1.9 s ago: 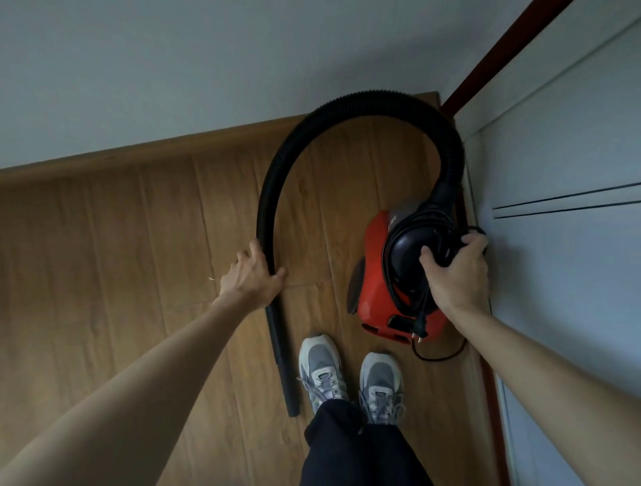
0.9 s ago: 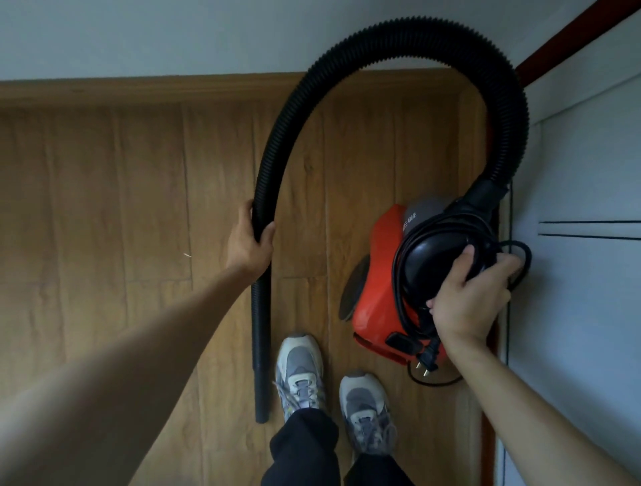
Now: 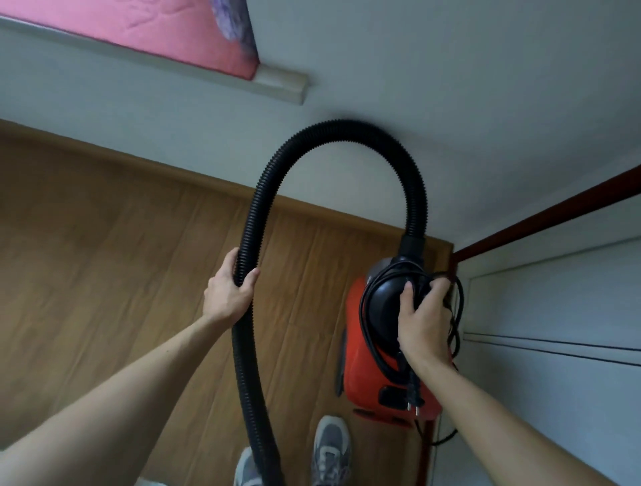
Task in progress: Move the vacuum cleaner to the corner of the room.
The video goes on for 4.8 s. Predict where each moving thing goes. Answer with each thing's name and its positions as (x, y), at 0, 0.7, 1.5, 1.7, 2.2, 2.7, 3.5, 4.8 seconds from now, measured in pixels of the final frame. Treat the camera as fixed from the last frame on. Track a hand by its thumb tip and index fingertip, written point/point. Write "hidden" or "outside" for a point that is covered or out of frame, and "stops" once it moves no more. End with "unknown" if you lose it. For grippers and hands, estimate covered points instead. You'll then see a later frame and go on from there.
red canister vacuum cleaner: (389, 346) outside hidden hidden hidden hidden hidden hidden
black ribbed vacuum hose: (272, 175) outside hidden hidden hidden hidden hidden hidden
black power plug with cord: (414, 397) outside hidden hidden hidden hidden hidden hidden
left hand: (256, 268)/(240, 246) outside unknown
right hand: (410, 280)/(423, 290) (125, 344)/(164, 339) unknown

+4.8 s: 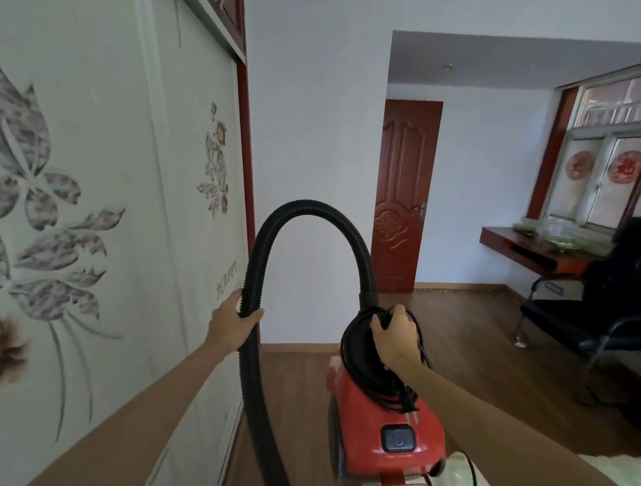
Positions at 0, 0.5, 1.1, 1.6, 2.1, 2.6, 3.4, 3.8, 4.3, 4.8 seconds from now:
red canister vacuum cleaner: (384, 403) (374, 335) (369, 280) (367, 265) (383, 252) (421, 254) (474, 256) (499, 253) (520, 251) (535, 245)
black ribbed vacuum hose: (262, 246) (285, 226) (305, 207) (320, 205) (350, 198) (396, 202) (450, 209) (472, 210) (493, 210) (499, 210)
black power plug with cord: (408, 405) (391, 336) (380, 279) (378, 265) (390, 253) (428, 256) (481, 257) (506, 255) (527, 253) (542, 247)
left hand: (265, 307)/(249, 288) (285, 273)/(275, 259) (307, 242)/(300, 234) (321, 232)/(314, 226) (347, 225)/(343, 219) (392, 226)/(390, 223) (443, 230)/(443, 226) (465, 229)/(464, 226) (485, 228)/(484, 225) (495, 228)/(492, 226)
right hand: (377, 315)/(385, 321) (371, 276)/(378, 281) (365, 242)/(370, 245) (369, 232)/(373, 236) (389, 225)/(393, 227) (429, 230)/(433, 232) (483, 235)/(487, 237) (506, 234)/(513, 236) (528, 233)/(533, 236) (538, 230)/(542, 232)

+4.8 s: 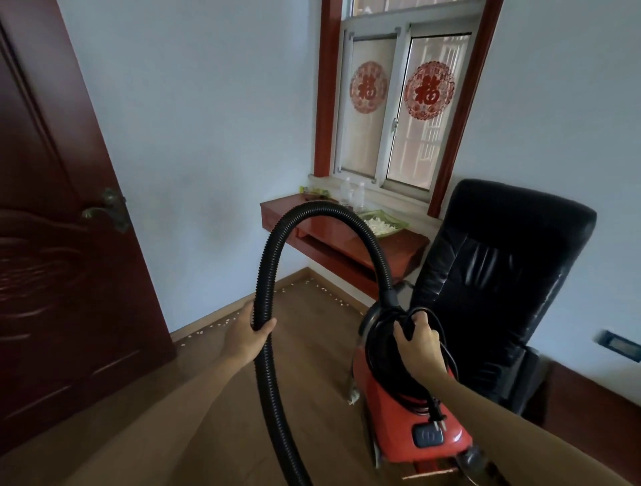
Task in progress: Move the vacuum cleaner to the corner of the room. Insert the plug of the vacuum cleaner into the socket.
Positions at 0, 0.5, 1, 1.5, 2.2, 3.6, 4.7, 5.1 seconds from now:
red canister vacuum cleaner: (409, 396) (359, 336) (329, 322) (322, 355) (315, 408) (313, 421) (319, 419) (319, 419)
black ribbed vacuum hose: (272, 246) (255, 247) (246, 264) (244, 312) (243, 376) (238, 400) (248, 396) (248, 396)
black power plug with cord: (436, 414) (372, 333) (342, 315) (332, 353) (327, 409) (326, 426) hidden hidden
left hand: (277, 319)/(267, 305) (263, 292)/(256, 285) (257, 305)/(246, 304) (260, 345)/(250, 340) (265, 419)/(253, 411) (263, 438)/(250, 446) (227, 297)/(211, 293) (245, 271)/(234, 250)
right hand: (398, 321)/(409, 324) (349, 288)/(357, 290) (324, 290)/(329, 291) (316, 333)/(321, 333) (308, 386)/(314, 383) (307, 409)/(316, 399) (261, 295)/(266, 276) (281, 261)/(285, 239)

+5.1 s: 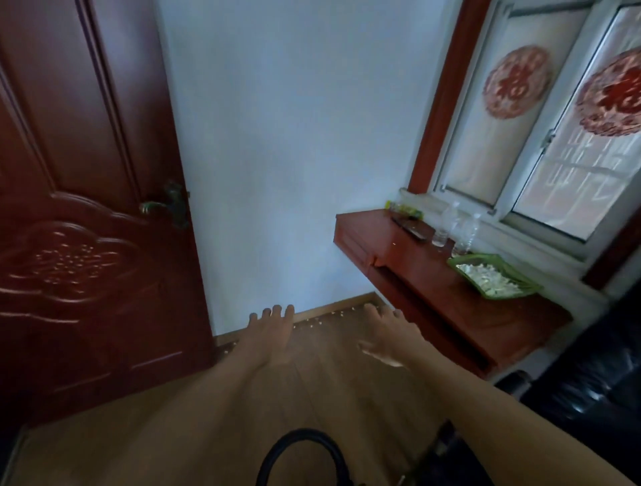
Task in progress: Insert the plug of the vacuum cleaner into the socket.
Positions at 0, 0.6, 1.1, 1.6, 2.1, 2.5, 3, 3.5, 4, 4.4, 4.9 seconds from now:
left hand: (298, 342)/(290, 303) (363, 388)/(342, 328) (339, 415)/(325, 337) (268, 377)/(274, 313) (325, 347)/(329, 303) (390, 338)/(391, 301) (437, 364)/(443, 335) (412, 424)/(426, 410) (356, 477)/(370, 468) outside/(362, 485) outside
right hand: (355, 342)/(367, 302) (494, 440)/(509, 360) outside/(578, 418) (434, 475)/(487, 408) (456, 411)/(500, 370) (511, 405)/(548, 379) (539, 464)/(585, 458) outside outside outside outside

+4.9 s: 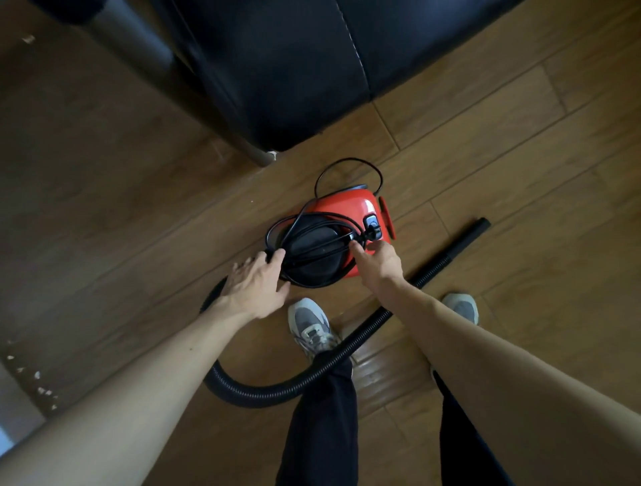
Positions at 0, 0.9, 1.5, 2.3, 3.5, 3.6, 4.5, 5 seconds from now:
black power plug with cord: (369, 234) (409, 185) (594, 83) hidden hidden hidden hidden hidden
left hand: (290, 282)/(281, 249) (290, 257)/(298, 249) (414, 221)/(425, 208) unknown
right hand: (353, 239)/(361, 252) (397, 187)/(394, 199) (582, 93)/(574, 104) unknown

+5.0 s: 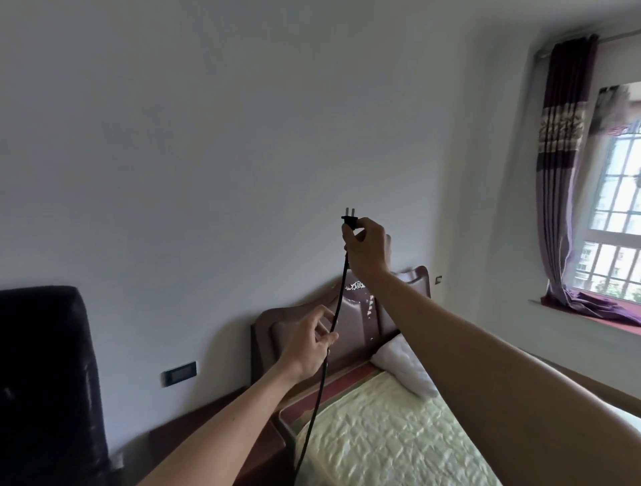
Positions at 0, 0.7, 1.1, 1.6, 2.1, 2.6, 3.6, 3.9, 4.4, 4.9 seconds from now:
black power plug with cord: (350, 220) (286, 222) (243, 249) (214, 301) (197, 341) (190, 368) (188, 371) (187, 369) (187, 368) (188, 361)
left hand: (336, 332)/(335, 324) (278, 299)/(278, 294) (241, 312)/(240, 307) (224, 351)/(224, 347) (211, 386)/(209, 382) (203, 410)/(201, 407) (202, 412)/(200, 409) (200, 411)/(199, 408) (199, 408)/(198, 404) (183, 379)/(164, 380)
right hand: (346, 224)/(344, 229) (283, 226)/(282, 228) (241, 251)/(239, 254) (213, 304)/(213, 309) (197, 344)/(198, 348) (189, 372)/(191, 376) (188, 375)/(190, 379) (188, 373)/(193, 375) (185, 372)/(191, 373) (195, 363)/(198, 356)

